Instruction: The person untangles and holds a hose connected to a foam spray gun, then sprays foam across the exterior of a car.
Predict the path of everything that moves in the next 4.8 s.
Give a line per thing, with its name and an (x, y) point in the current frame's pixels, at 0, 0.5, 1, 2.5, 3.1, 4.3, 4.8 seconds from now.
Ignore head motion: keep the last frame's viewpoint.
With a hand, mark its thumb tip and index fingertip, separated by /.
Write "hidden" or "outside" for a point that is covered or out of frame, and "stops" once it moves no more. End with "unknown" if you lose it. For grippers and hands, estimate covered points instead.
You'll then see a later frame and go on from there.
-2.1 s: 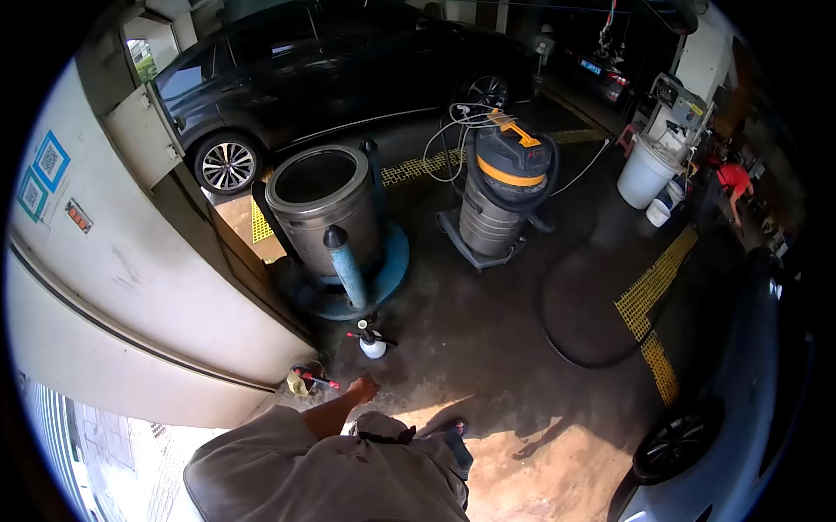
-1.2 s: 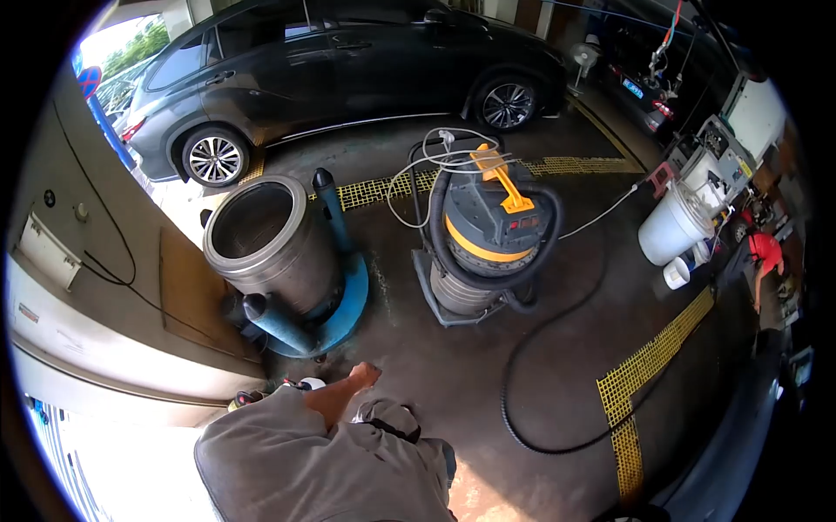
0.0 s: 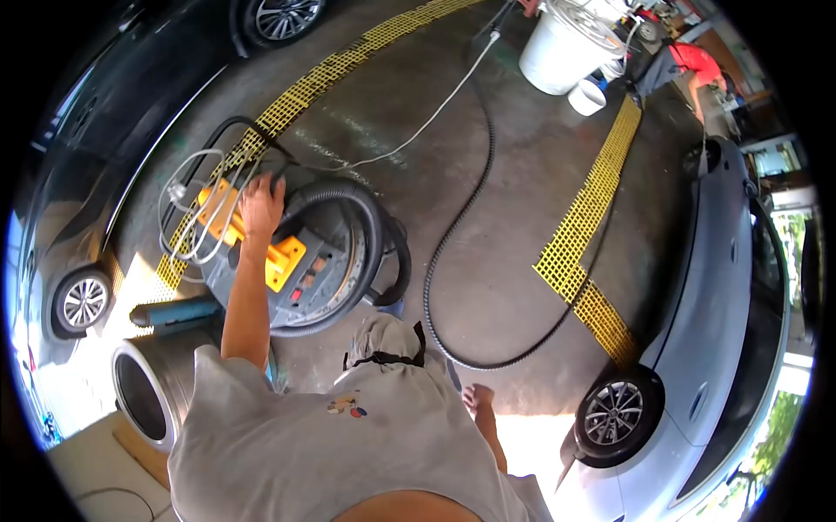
right hand: (472, 380)/(470, 379) (456, 396)/(457, 398) (452, 393)/(451, 394) (431, 387)/(435, 389) (444, 372)/(445, 372) (714, 429)/(762, 373) unknown

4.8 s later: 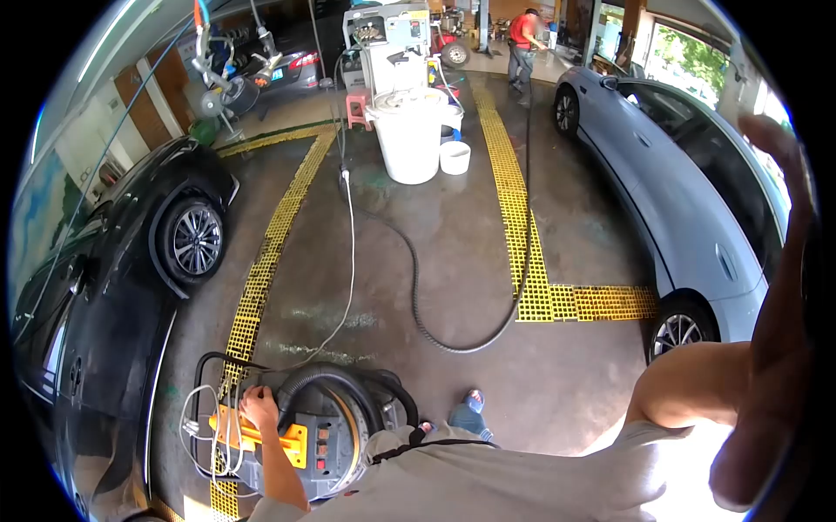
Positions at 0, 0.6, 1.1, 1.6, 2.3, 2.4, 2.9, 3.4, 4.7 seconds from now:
metal foam spray gun with black nozzle: (223, 87) (223, 87) (223, 87) (223, 87) (223, 87) (223, 87) (223, 87) (223, 87) (274, 100)
orange and blue twin hose: (201, 16) (201, 16) (201, 16) (201, 16) (201, 16) (201, 16) (201, 16) (201, 16) outside
left hand: (265, 383)/(260, 382) (265, 382)/(261, 382) (265, 383)/(262, 384) (264, 383)/(262, 384) (266, 381)/(264, 383) (266, 381)/(263, 382) (259, 384)/(247, 382) (257, 391)/(245, 389) (273, 239)/(271, 239)

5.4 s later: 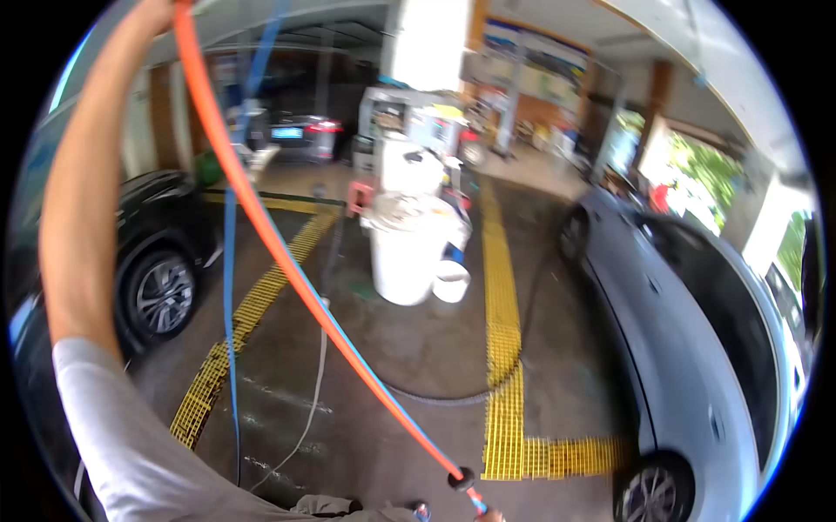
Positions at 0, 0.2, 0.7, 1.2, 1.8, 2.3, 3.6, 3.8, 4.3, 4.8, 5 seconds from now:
metal foam spray gun with black nozzle: outside outside (568, 389) (485, 382) (383, 365) (337, 369) (397, 263) (337, 317) (317, 293) (336, 312) (369, 310)
orange and blue twin hose: (307, 294) (349, 338) (327, 365) (288, 355) (303, 320) (292, 308) (308, 251) (341, 233) (261, 160) (234, 125) (253, 128)
left hand: outside (248, 11)/(242, 32) (320, 349)/(328, 357) (346, 402)/(351, 399) (159, 205)/(173, 189) outside/(276, 7) (358, 346)/(359, 343) (370, 370)/(369, 369) (186, 27)/(209, 23) outside (250, 136)/(254, 140)
right hand: outside outside (551, 421)/(556, 407) (327, 391)/(310, 328) (315, 358)/(320, 332) (287, 356)/(289, 322) (295, 265)/(316, 221) (326, 290)/(328, 267) (279, 297)/(275, 279) (287, 308)/(307, 290) (336, 300)/(358, 278)

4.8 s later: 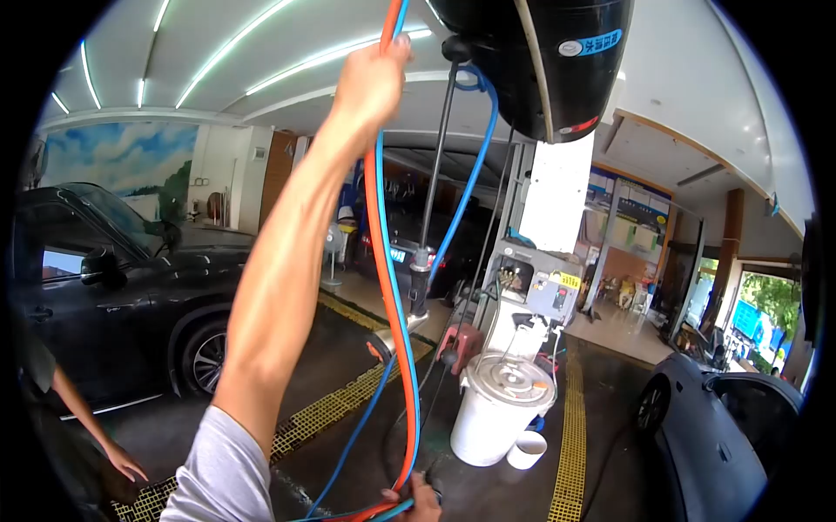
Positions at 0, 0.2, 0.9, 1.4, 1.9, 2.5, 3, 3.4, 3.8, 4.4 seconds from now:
metal foam spray gun with black nozzle: (428, 491) (471, 497) (431, 519) (472, 512) (436, 501) (492, 505) outside (448, 500) outside outside
orange and blue twin hose: (389, 287) (399, 285) (454, 479) (452, 457) (409, 422) (448, 479) (460, 458) (390, 352) (402, 369) (441, 490)
left hand: (406, 49)/(410, 73) (406, 307)/(407, 312) outside (376, 335)/(389, 334) (400, 191)/(401, 202) (444, 519)/(443, 512) outside (341, 138)/(386, 156) outside (447, 497)/(445, 499)
right hand: (384, 491)/(413, 477) (451, 497)/(483, 480) (412, 509)/(422, 497) (431, 511)/(439, 509) (401, 512)/(412, 509) outside/(514, 482) (429, 502)/(438, 498) (383, 503)/(405, 498) (385, 503)/(400, 492) outside

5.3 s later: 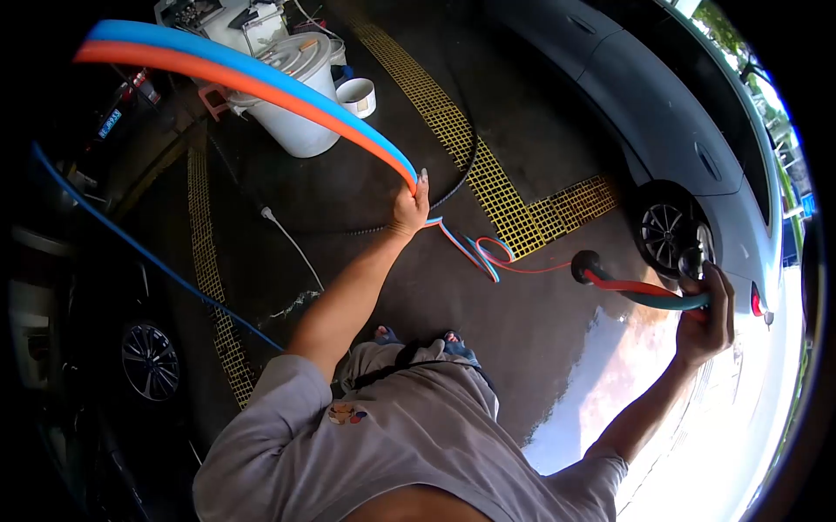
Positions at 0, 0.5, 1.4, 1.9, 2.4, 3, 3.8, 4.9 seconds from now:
metal foam spray gun with black nozzle: (698, 258) (621, 255) (434, 255) (490, 300) (526, 329) (585, 383) (681, 402) (701, 302)
orange and blue twin hose: (398, 166) (380, 172) (215, 257) (255, 255) (282, 254) (431, 165) (644, 308) (529, 137)
left hand: (425, 174)/(424, 182) (447, 225)/(447, 218) unknown
right hand: (690, 274)/(712, 263) (441, 223)/(427, 154) (340, 255)/(336, 231) unknown

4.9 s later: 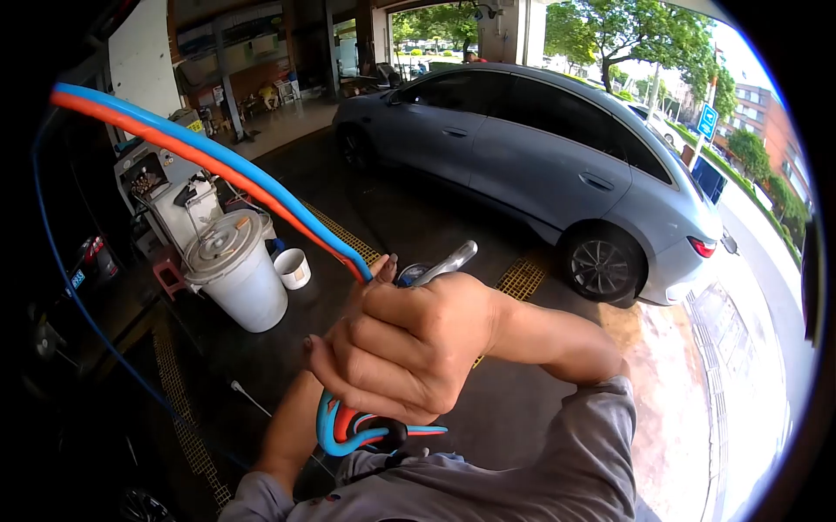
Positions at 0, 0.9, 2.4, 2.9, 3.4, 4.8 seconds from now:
metal foam spray gun with black nozzle: (428, 274) (430, 270) hidden hidden (497, 372) (489, 347)
orange and blue twin hose: (346, 257) (369, 214) hidden hidden (366, 200) (426, 199)
left hand: (379, 272)/(394, 269) (415, 226)/(401, 213) unknown
right hand: (345, 350)/(325, 333) (376, 368)/(445, 311) unknown

